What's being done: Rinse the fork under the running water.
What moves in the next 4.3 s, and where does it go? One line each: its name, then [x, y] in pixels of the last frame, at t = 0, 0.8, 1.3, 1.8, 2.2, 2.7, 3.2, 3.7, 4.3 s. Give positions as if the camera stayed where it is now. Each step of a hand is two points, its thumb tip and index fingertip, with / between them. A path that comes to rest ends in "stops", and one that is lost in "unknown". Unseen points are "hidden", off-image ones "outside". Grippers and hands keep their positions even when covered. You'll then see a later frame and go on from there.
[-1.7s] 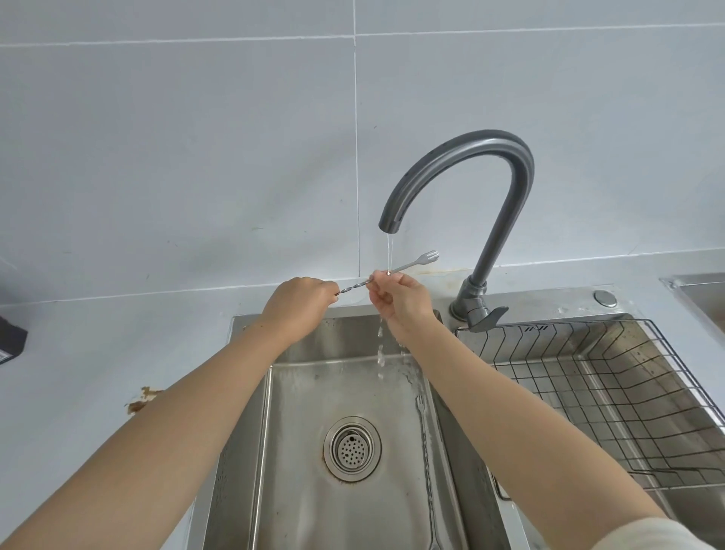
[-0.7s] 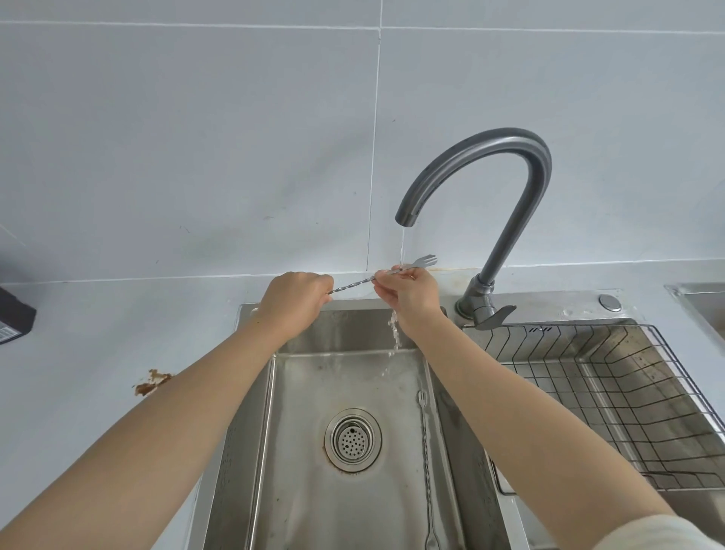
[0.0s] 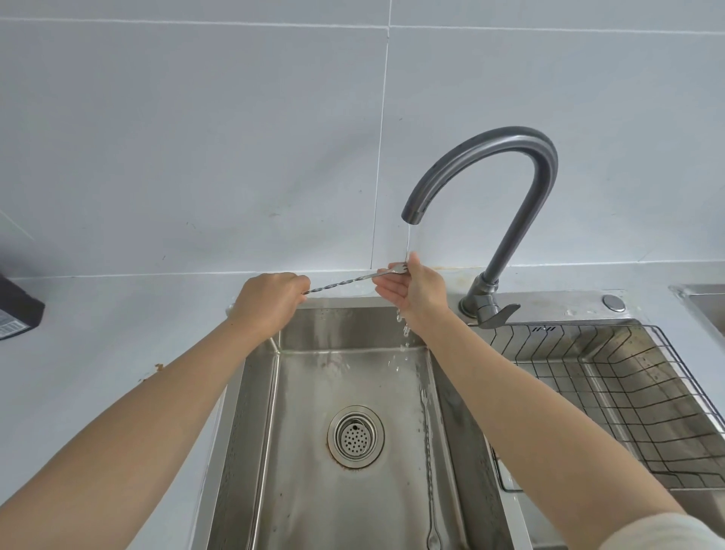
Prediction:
twisted metal bar spoon with fork end: [322, 288] [350, 275] [379, 268] [395, 268] [415, 266] [421, 270] [408, 270] [403, 273] [402, 276]
left hand: [298, 286]/[294, 294] [320, 265]/[316, 272] [349, 271]/[350, 279] [367, 266]/[377, 269] [383, 285]/[392, 286] [388, 269]/[411, 262] [384, 278]/[395, 280] [404, 302]/[397, 315] [403, 297]/[404, 295]
right hand: [408, 255]/[390, 267] [404, 270]/[405, 274] [409, 263]/[410, 274] [402, 267]/[395, 273] [424, 263]/[419, 273] [431, 268]/[425, 279] [412, 270]/[408, 276] [399, 277]/[402, 279] [405, 263]/[400, 257]

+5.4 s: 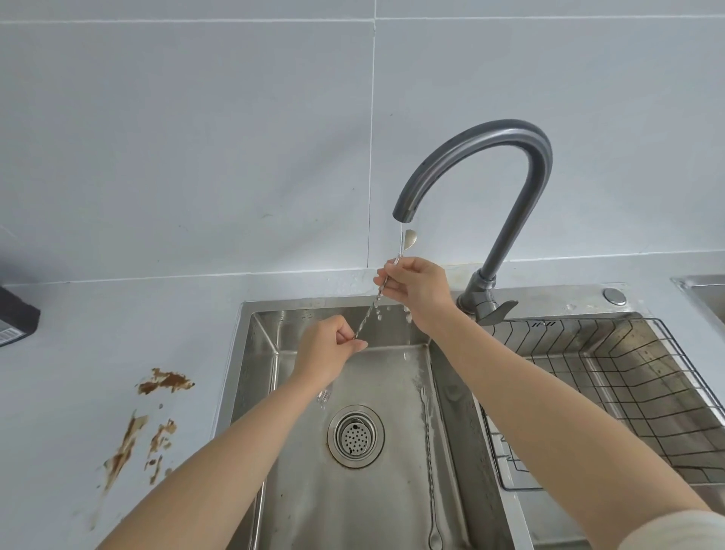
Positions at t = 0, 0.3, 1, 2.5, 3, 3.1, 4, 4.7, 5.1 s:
twisted metal bar spoon with fork end: [369, 312] [357, 323] [344, 325] [356, 310] [345, 316] [343, 318] [345, 325] [351, 319] [360, 314]
left hand: [365, 341]/[353, 345] [349, 348]/[338, 353] [332, 354]/[327, 361] [345, 324]/[336, 335] [331, 337]/[326, 346] [330, 339]/[324, 348] [336, 342]/[329, 355] [341, 332]/[343, 338] [346, 332]/[347, 339]
right hand: [384, 265]/[390, 267] [384, 269]/[393, 268] [392, 259]/[392, 266] [399, 247]/[396, 260] [386, 254]/[386, 261] [393, 245]/[384, 264] [384, 257]/[388, 257] [399, 241]/[395, 247] [414, 232]/[396, 254]

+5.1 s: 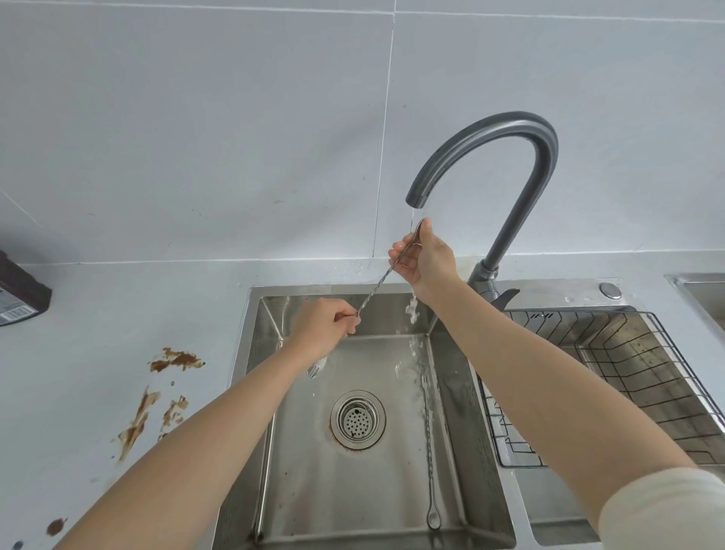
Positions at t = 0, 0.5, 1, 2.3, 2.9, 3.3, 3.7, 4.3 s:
twisted metal bar spoon with fork end: [369, 297] [369, 296] [373, 287] [417, 226] [411, 243] [401, 285] [404, 321] [402, 435]
left hand: [356, 314]/[356, 321] [360, 315]/[355, 314] [363, 308]/[358, 310] [413, 246]/[420, 252] [410, 262]/[414, 266] [399, 315]/[405, 323] [401, 354]/[405, 366] [397, 452]/[401, 465]
right hand: [424, 219]/[406, 240] [419, 223]/[405, 233] [397, 229]/[398, 234] [419, 218]/[421, 211] [411, 219]/[406, 216] [396, 267]/[395, 273] [400, 311]/[399, 313] [409, 424]/[403, 417]

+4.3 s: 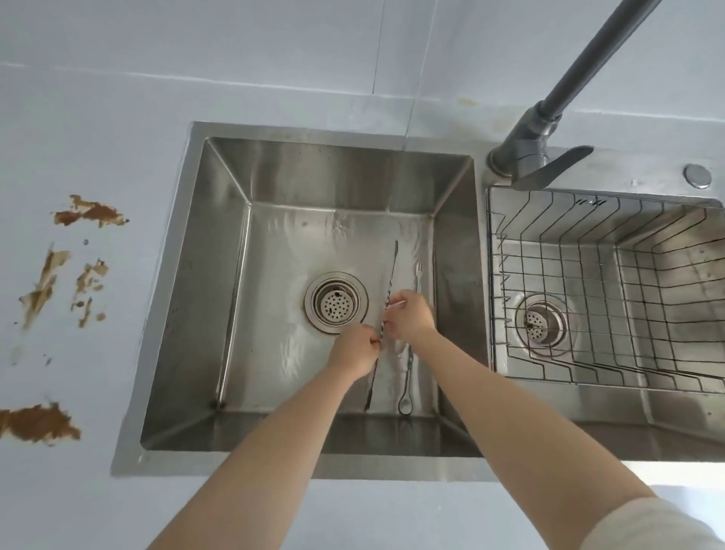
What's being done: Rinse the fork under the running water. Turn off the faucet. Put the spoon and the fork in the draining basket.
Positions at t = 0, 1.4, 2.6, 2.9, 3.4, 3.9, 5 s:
twisted metal bar spoon with fork end: [383, 325] [388, 348] stops
twisted metal bar spoon with fork end: [411, 346] [411, 346] [411, 346] [411, 346] [411, 346] [414, 333] [442, 250]
left hand: [375, 342]/[378, 355] [474, 10]/[461, 5] outside outside [397, 312]/[395, 314] [408, 365]/[404, 358] [407, 279]/[410, 278]
right hand: [393, 314]/[387, 307] [491, 168]/[483, 179] [584, 110]/[577, 149] [542, 156]/[530, 169] [426, 271]/[424, 272] [426, 305]/[424, 305] [472, 226]/[471, 224]

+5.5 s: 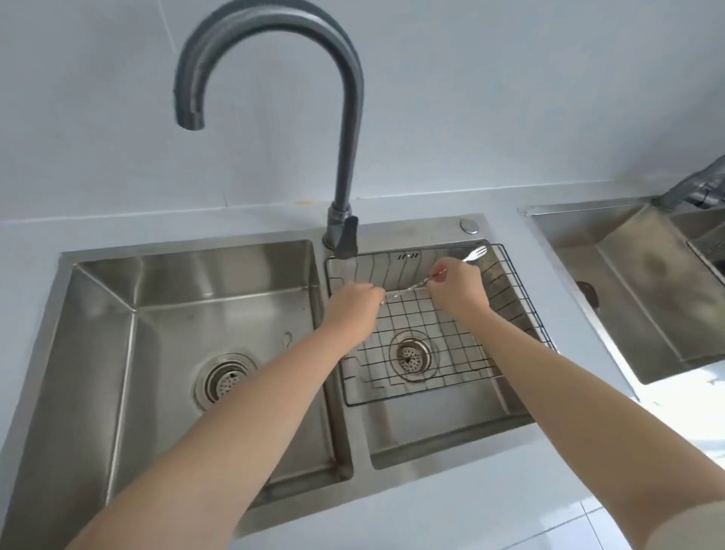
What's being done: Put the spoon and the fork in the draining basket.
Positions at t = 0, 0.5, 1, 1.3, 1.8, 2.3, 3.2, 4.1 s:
twisted metal bar spoon with fork end: [285, 344] [285, 344] [285, 344] [285, 344] [285, 344] [253, 396] [244, 312] [441, 320]
twisted metal bar spoon with fork end: [408, 288] [409, 358] [404, 366] stops
left hand: [365, 298]/[375, 300] [383, 354]/[393, 356] [386, 357]/[390, 363] [368, 319]/[363, 324] [242, 392]/[245, 391] [262, 417]/[264, 410] [220, 321]/[225, 317] [390, 329]/[396, 329]
right hand: [434, 278]/[431, 274] [457, 336]/[449, 341] [451, 345]/[443, 350] [398, 307]/[395, 305] [273, 344]/[263, 347] [282, 366]/[271, 371] [286, 286]/[273, 288] [458, 323]/[441, 321]

